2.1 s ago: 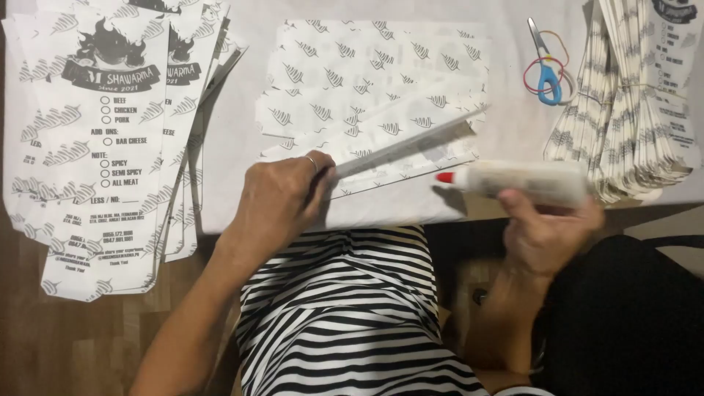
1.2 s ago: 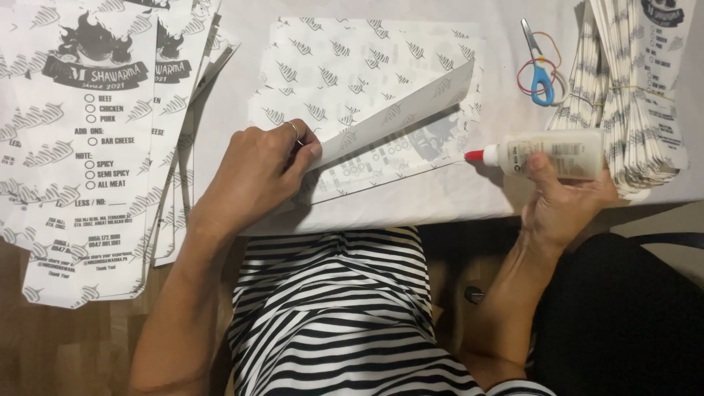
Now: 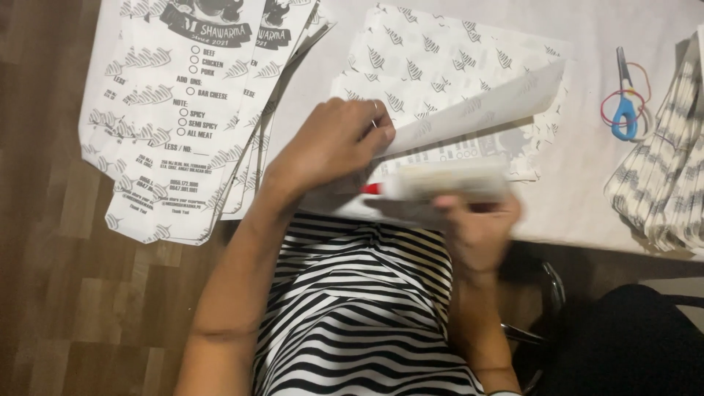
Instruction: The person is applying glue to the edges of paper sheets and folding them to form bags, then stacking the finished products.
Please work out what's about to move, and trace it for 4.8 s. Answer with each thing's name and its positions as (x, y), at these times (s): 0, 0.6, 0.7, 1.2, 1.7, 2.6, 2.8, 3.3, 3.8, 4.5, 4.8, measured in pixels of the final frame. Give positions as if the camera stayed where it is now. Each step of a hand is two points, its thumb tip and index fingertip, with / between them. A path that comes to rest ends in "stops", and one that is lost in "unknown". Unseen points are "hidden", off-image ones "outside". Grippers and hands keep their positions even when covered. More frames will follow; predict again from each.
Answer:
white glue bottle with red tip: (442, 183) (615, 172) (614, 190) (614, 190) (614, 190) (614, 181) (605, 188) (691, 220) (693, 231) (555, 183) (641, 195)
printed shawarma paper bag: (440, 134) (442, 140) (448, 138) (444, 136) (447, 146) (227, 78) (210, 90) (205, 97) stops
left hand: (389, 138)/(383, 142) (419, 181)/(425, 141) (430, 176)/(425, 142) (427, 217)/(436, 160) (399, 222)/(343, 150) (178, 93)/(149, 54) (178, 103)/(147, 67) (400, 181)/(404, 159) (355, 172)/(396, 160) (386, 145)/(383, 143) (393, 139)/(383, 139)
right hand: (436, 203)/(461, 183) (569, 177)/(588, 156) (505, 180)/(521, 151) (499, 177)/(544, 131) (505, 176)/(547, 132) (603, 184)/(630, 172) (591, 198)/(648, 187) (652, 215)/(690, 200) (673, 235)/outside (521, 185)/(564, 176) (622, 188)/(660, 187)

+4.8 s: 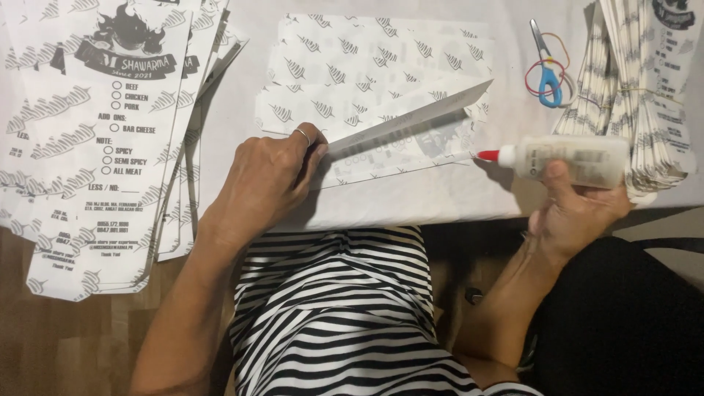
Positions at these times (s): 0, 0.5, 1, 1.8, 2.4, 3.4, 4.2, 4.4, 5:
white glue bottle with red tip: (565, 160) (526, 155) (403, 166) (521, 148) (531, 162) stops
printed shawarma paper bag: (372, 141) (373, 138) (370, 126) (374, 143) (361, 140) (364, 141) (362, 141) (370, 138) (289, 142)
left hand: (323, 148)/(313, 149) (319, 143)/(311, 147) (308, 128)/(309, 135) (325, 181)/(326, 178) (320, 176)/(315, 173) (333, 210)/(329, 175) (266, 191)/(244, 148) (285, 172)/(274, 137) (229, 185)/(207, 130)
right hand: (550, 155)/(584, 148) (514, 154)/(533, 151) (385, 177)/(413, 155) (541, 142)/(544, 129) (441, 158)/(439, 154) (441, 179)/(456, 141) (386, 145)/(424, 79) (385, 149)/(428, 82) (472, 125)/(445, 81)

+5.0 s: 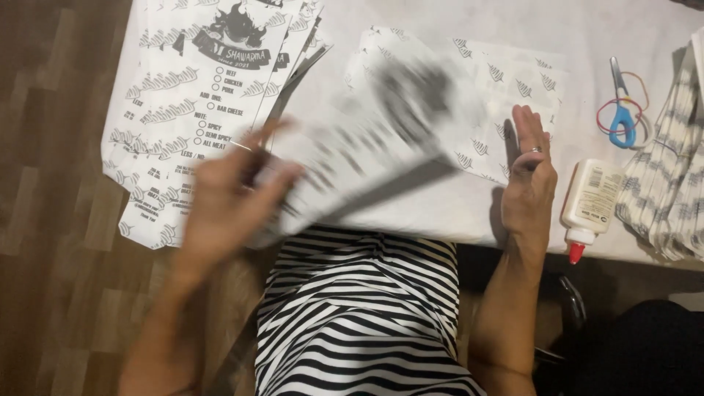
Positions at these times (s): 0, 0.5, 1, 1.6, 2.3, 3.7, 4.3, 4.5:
white glue bottle with red tip: (591, 201) (591, 201) (597, 206) (561, 198) (636, 208) (480, 164) (600, 182) (597, 200)
printed shawarma paper bag: (352, 143) (188, 85) (185, 94) stops
printed shawarma paper bag: (473, 148) (439, 136) (443, 147) (444, 149) (437, 150) (426, 137) (435, 158) (432, 156)
left hand: (296, 172)/(286, 121) (240, 112)/(238, 100) (355, 168)/(390, 147) (375, 143)/(367, 140) (371, 139)/(366, 140) (374, 149)/(373, 146) (364, 164)/(372, 160) (370, 166)/(371, 169)
right hand: (537, 153)/(512, 107) (461, 160)/(491, 121) (579, 212)/(640, 198) (548, 199)/(576, 192) (623, 200)/(668, 196) (477, 180)/(494, 178) (557, 186)/(558, 185) (491, 200)/(491, 199)

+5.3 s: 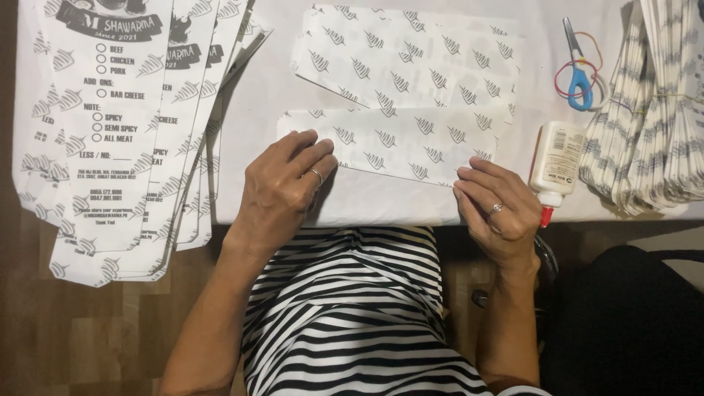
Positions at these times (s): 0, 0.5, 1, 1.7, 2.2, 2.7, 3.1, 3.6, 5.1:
white glue bottle with red tip: (557, 165) (557, 165) (557, 165) (557, 165) (557, 165) (557, 165) (557, 165) (557, 160) (520, 174)
printed shawarma paper bag: (391, 143) (390, 141) (388, 142) (395, 140) (391, 149) (395, 149) (391, 155) (210, 110) (130, 128)
printed shawarma paper bag: hidden hidden hidden hidden hidden hidden hidden (407, 95) (409, 123)
left hand: (326, 158)/(330, 161) (345, 188)/(349, 163) (329, 180)/(326, 160) (371, 143)/(378, 119) (307, 174)/(346, 114) (395, 207)/(400, 148) (391, 229)/(396, 167) (153, 133)/(120, 109) (350, 123)/(357, 127)
right hand: (456, 181)/(457, 184) (438, 205)/(437, 182) (421, 178)/(442, 121) (424, 174)/(466, 105) (392, 208)/(437, 117) (448, 196)/(494, 113) (473, 217)/(526, 175) (552, 163)/(594, 139) (491, 178)/(541, 162)

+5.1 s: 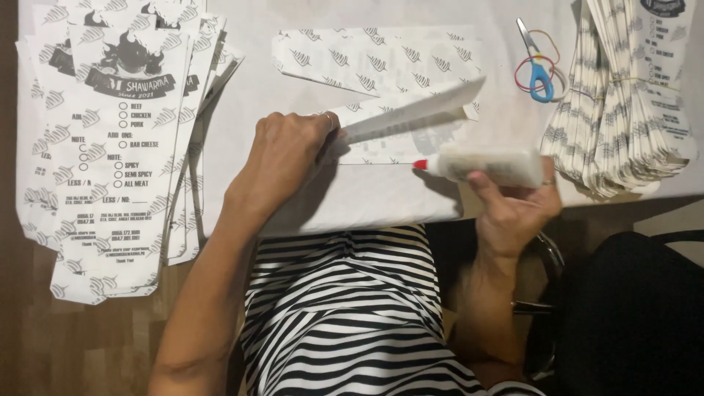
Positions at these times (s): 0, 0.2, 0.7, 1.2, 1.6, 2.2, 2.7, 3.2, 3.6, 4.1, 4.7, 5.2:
white glue bottle with red tip: (486, 166) (463, 156) (557, 160) (496, 155) (421, 146) (325, 142) (533, 140) (524, 155) stops
printed shawarma paper bag: (380, 129) (377, 127) (376, 125) (373, 125) (370, 118) (380, 110) (381, 125) (364, 133) stops
left hand: (322, 133)/(330, 137) (330, 134)/(326, 131) (332, 115)/(315, 135) (333, 110)/(311, 128) (334, 103)/(308, 116) (337, 100)/(320, 116) (344, 114)/(314, 126) (348, 154)/(349, 135) (351, 154)/(351, 133) (342, 157)/(341, 127) (353, 166)/(291, 103) (396, 232)/(366, 130)
right hand: (459, 172)/(503, 152) (445, 161)/(480, 155) (549, 155)/(583, 144) (487, 154)/(511, 148) (410, 149)/(439, 144) (315, 151)/(342, 138) (534, 133)/(563, 128) (422, 163)/(422, 155) (393, 158)/(392, 147) (408, 129)/(423, 81) (408, 129)/(427, 81) (434, 127)/(442, 76)

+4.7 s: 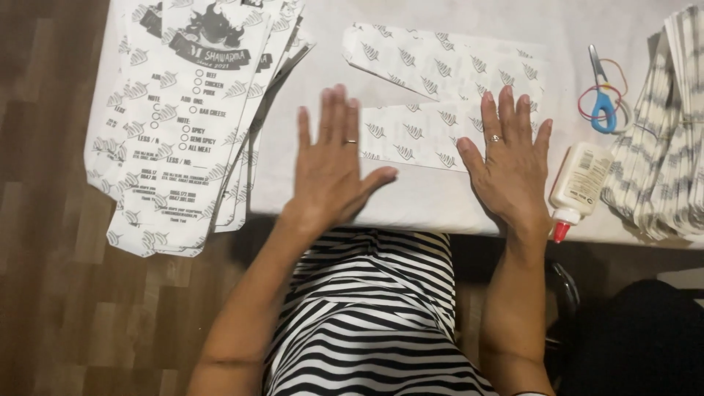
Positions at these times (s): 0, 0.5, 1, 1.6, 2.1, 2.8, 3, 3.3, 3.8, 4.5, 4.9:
white glue bottle with red tip: (579, 184) (579, 184) (579, 184) (576, 179) (611, 193) (523, 171) (585, 169) (598, 168) (514, 165) (379, 172) (568, 169)
printed shawarma paper bag: (418, 135) (423, 135) (305, 162) (183, 119) stops
printed shawarma paper bag: (442, 68) (442, 68) (440, 73) (418, 136) (422, 140) (415, 143) (415, 142) (416, 139) (412, 138) (406, 128) (416, 144)
left hand: (403, 166)/(353, 96) (433, 238)/(424, 133) (266, 168)/(240, 124) (327, 154)/(321, 132) (380, 180)/(376, 159) (359, 150)/(354, 150) (360, 146)/(349, 147) (360, 143)/(351, 145) (359, 133)/(354, 142) (353, 128)/(352, 138) (365, 152)/(361, 155)
right hand: (463, 139)/(490, 94) (497, 141)/(508, 92) (469, 132)/(474, 100) (566, 171)/(605, 153) (603, 186)/(616, 180) (497, 170)/(534, 162) (579, 158)/(606, 160) (591, 157)/(626, 151) (497, 159)/(529, 150) (366, 182)/(390, 166) (580, 158)/(613, 158)

